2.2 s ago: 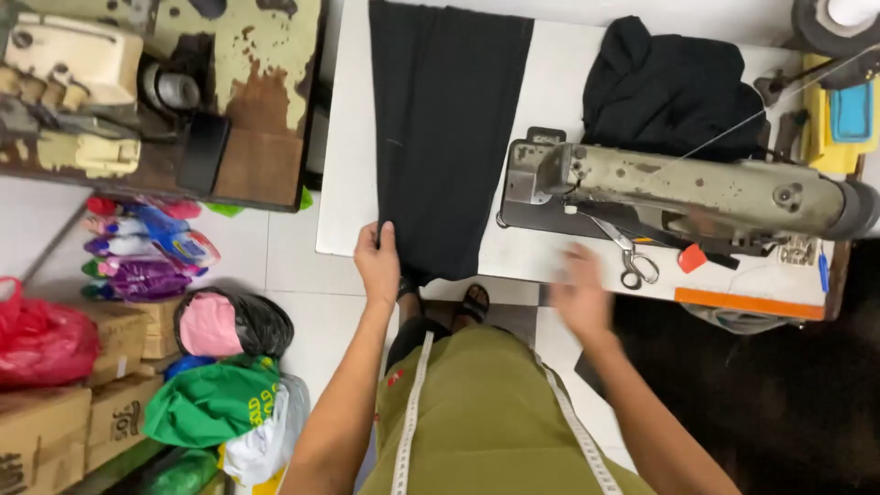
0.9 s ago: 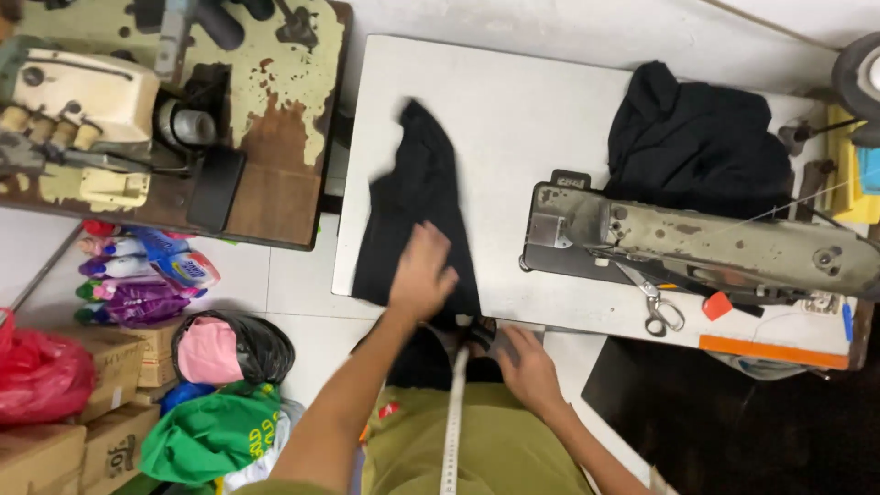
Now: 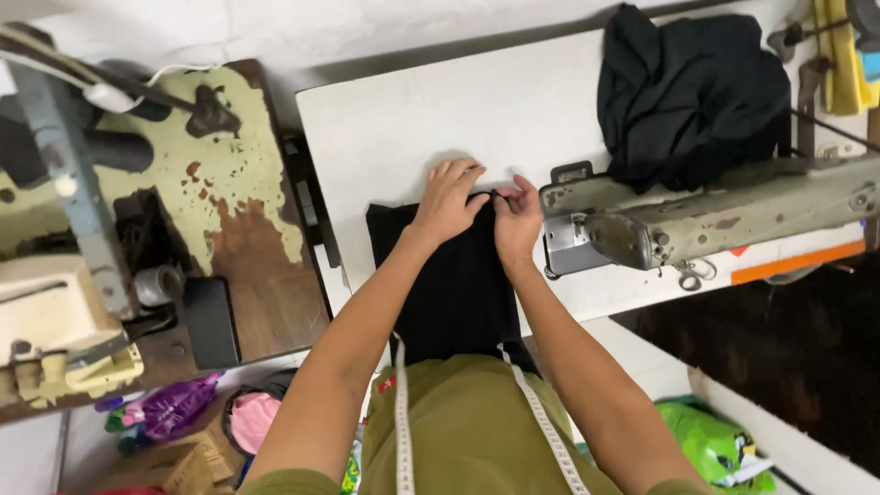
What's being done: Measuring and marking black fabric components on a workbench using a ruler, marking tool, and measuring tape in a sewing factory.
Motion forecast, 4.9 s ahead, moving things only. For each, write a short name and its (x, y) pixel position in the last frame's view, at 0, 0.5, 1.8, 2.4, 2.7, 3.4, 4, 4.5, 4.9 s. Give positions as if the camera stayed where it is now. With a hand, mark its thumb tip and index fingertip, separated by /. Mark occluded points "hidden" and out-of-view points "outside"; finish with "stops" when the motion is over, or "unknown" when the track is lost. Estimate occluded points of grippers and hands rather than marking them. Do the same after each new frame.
black trousers: (447, 282) (456, 285) (477, 297) (490, 301) (485, 310) (484, 314) (482, 316) stops
metal scissors: (687, 271) (687, 271) (687, 271) (663, 252) (642, 306) (545, 292) (541, 291) (543, 292) (585, 320)
left hand: (490, 196)/(486, 170) (502, 199)/(496, 198) (483, 226)/(486, 228) (479, 238)/(482, 239) (484, 241)/(485, 239) (505, 254)/(511, 256) (503, 256)/(508, 257) (501, 258)/(503, 260) (493, 246)/(496, 253)
right hand: (499, 200)/(519, 175) (516, 198)/(522, 182) (518, 257)/(518, 269) (649, 262)/(653, 256) (626, 316)/(628, 307) (523, 289)/(531, 293) (522, 291)/(530, 295) (521, 288)/(530, 290) (527, 275)/(534, 279)

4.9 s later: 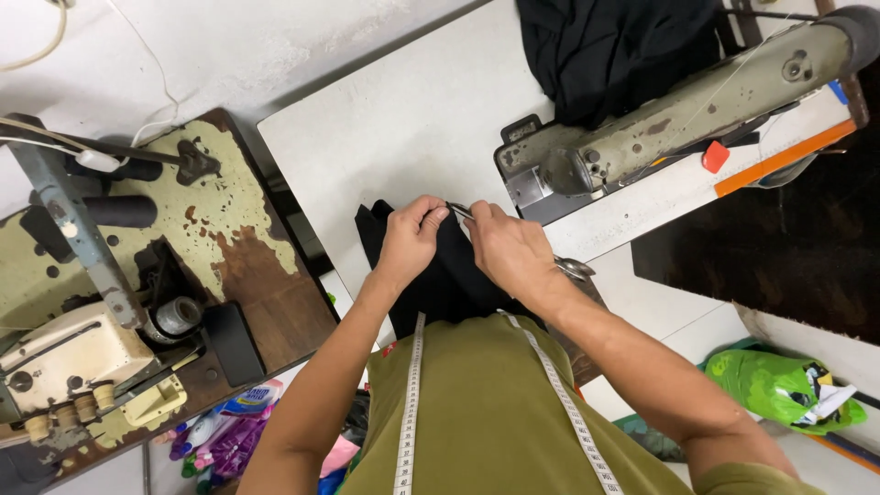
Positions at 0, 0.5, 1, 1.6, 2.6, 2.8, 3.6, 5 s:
black trousers: (447, 278) (450, 280) (444, 278) (429, 277) (390, 246) (388, 252) (380, 270) (411, 236)
metal scissors: (512, 241) (543, 225) (488, 224) (604, 214) (612, 203) stops
left hand: (441, 208)/(447, 214) (461, 223)/(461, 227) (442, 208)/(447, 209) (428, 199)/(428, 202) unknown
right hand: (471, 223)/(480, 225) (483, 179)/(494, 184) (466, 212)/(461, 214) (564, 208)/(561, 204) (475, 319)/(479, 307) (473, 319)/(477, 306) (461, 319)/(459, 317) (686, 183)/(703, 166)

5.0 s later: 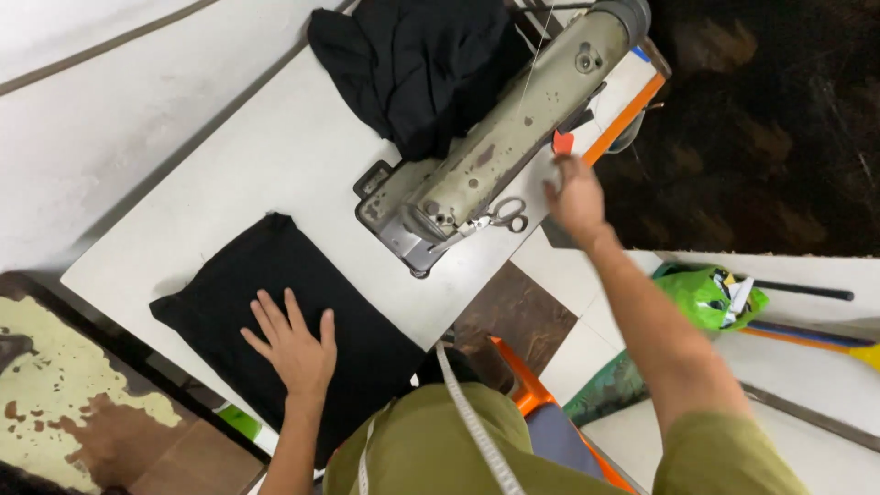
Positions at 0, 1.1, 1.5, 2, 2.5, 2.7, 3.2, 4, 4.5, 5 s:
black trousers: (309, 323) (302, 327) (302, 327) (277, 321) (258, 331) stops
dark straight ruler: (575, 122) (540, 294) (323, 328) (273, 316) (253, 287) (249, 275) (259, 275) (268, 281) (252, 274) (242, 270)
orange tailor's chalk: (562, 142) (600, 330) (401, 343) (220, 205) (206, 195) (209, 198) (349, 330) (352, 316) (346, 317) (223, 210)
left hand: (328, 310)/(287, 291) (293, 288)/(240, 265) (241, 282)/(212, 259) (279, 296)/(256, 263) (280, 292)/(238, 249) (273, 280)/(227, 236) (283, 280)/(229, 232) (288, 284)/(234, 235) (285, 284)/(231, 234) (282, 281)/(225, 231)
right hand: (547, 184)/(555, 163) (595, 340)/(596, 332) (393, 348)/(402, 349) (217, 211)/(216, 204) (192, 198)/(202, 201) (208, 199)/(213, 207) (352, 329)/(324, 313) (354, 319)/(352, 311) (344, 322)/(355, 322) (220, 217)/(228, 211)

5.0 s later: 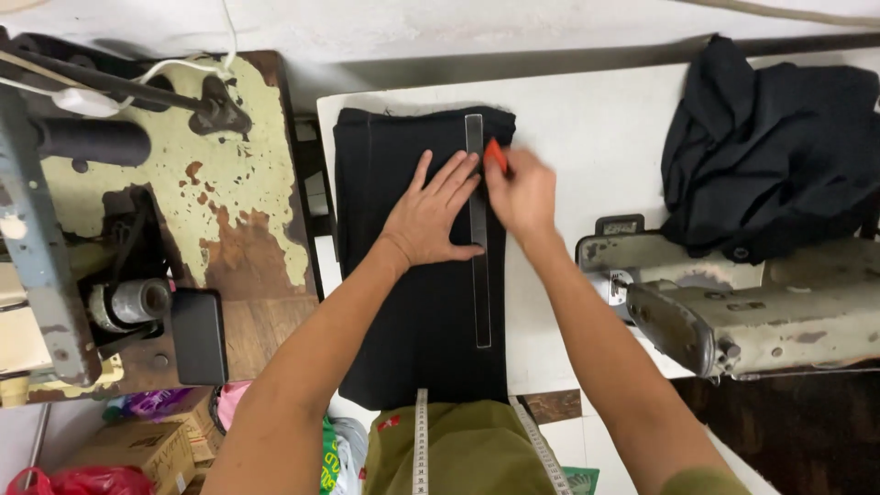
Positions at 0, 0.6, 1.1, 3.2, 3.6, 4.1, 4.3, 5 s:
dark straight ruler: (478, 231) (478, 228) (476, 224) (493, 197) (477, 271) (483, 281) (484, 272) (486, 269)
orange tailor's chalk: (495, 157) (499, 165) (501, 310) hidden hidden (536, 317) (528, 263) (512, 323)
left hand: (483, 255)/(480, 175) (485, 257)/(477, 179) (484, 258)/(477, 181) (511, 198)/(504, 142) (499, 324)/(493, 260) (504, 337)/(499, 268) (496, 329)/(496, 258) (502, 328)/(495, 256)
right hand: (487, 160)/(494, 159) (494, 167)/(499, 168) (495, 305)/(508, 321) (497, 336)/(507, 299) (509, 342)/(506, 318) (529, 307)/(531, 295) (521, 261)/(521, 255) (506, 320)/(516, 333)

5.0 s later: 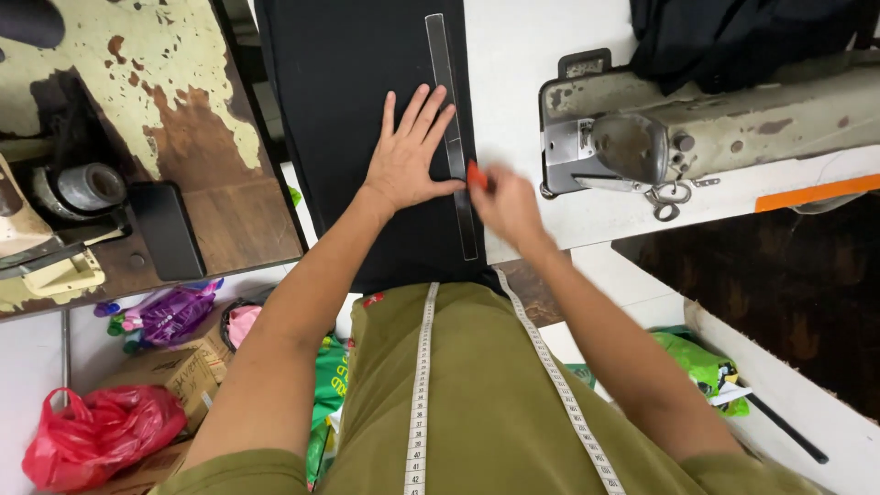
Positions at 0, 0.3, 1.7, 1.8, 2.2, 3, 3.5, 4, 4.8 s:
black trousers: (374, 124) (374, 124) (446, 95) (436, 84) (439, 78) (422, 89) (433, 84) (430, 148) (446, 218)
dark straight ruler: (452, 138) (448, 138) (674, 118) stops
orange tailor's chalk: (477, 177) (503, 285) (708, 176) stops
left hand: (468, 185)/(453, 105) (468, 191)/(453, 118) (470, 96)/(435, 52) (445, 123)/(405, 83) outside outside outside (451, 289)/(442, 262) (412, 296)/(415, 291)
right hand: (473, 179)/(485, 193) (499, 292)/(506, 290) (696, 191)/(729, 168) (654, 203)/(679, 185) (485, 241)/(497, 235) (514, 258)/(506, 250) (497, 236)/(497, 242) (514, 250)/(523, 229) (527, 273)/(522, 274)

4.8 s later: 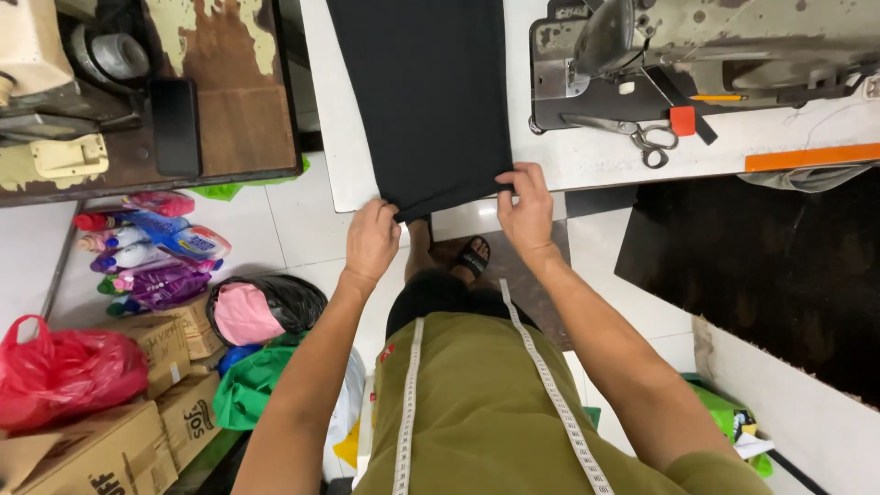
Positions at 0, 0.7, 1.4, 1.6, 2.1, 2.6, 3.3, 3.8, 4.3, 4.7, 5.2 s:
black trousers: (426, 96) (428, 104) (427, 131) (426, 136) (427, 138) (462, 142) (477, 82) (478, 75) (465, 49) (458, 26) (466, 12)
metal scissors: (633, 133) (633, 133) (633, 133) (633, 133) (633, 133) (633, 133) (641, 121) (617, 132) (530, 127) (510, 91) (487, 77)
left hand: (392, 218)/(395, 209) (371, 228)/(378, 232) (377, 242)/(386, 244) (391, 263)/(390, 270) (447, 355)/(445, 362) (497, 348)/(492, 353) (433, 86)/(431, 66) (460, 78)/(459, 62) (453, 74)/(440, 82) (459, 40)/(470, 46) (447, 47)/(460, 54)
right hand: (506, 186)/(500, 180) (520, 195)/(516, 194) (519, 211)/(513, 215) (515, 232)/(509, 231) (520, 378)/(519, 379) (555, 411)/(545, 400) (606, 159)/(625, 122) (608, 140)/(614, 128) (529, 133)/(514, 138) (494, 94)/(495, 105) (471, 85)/(475, 98)

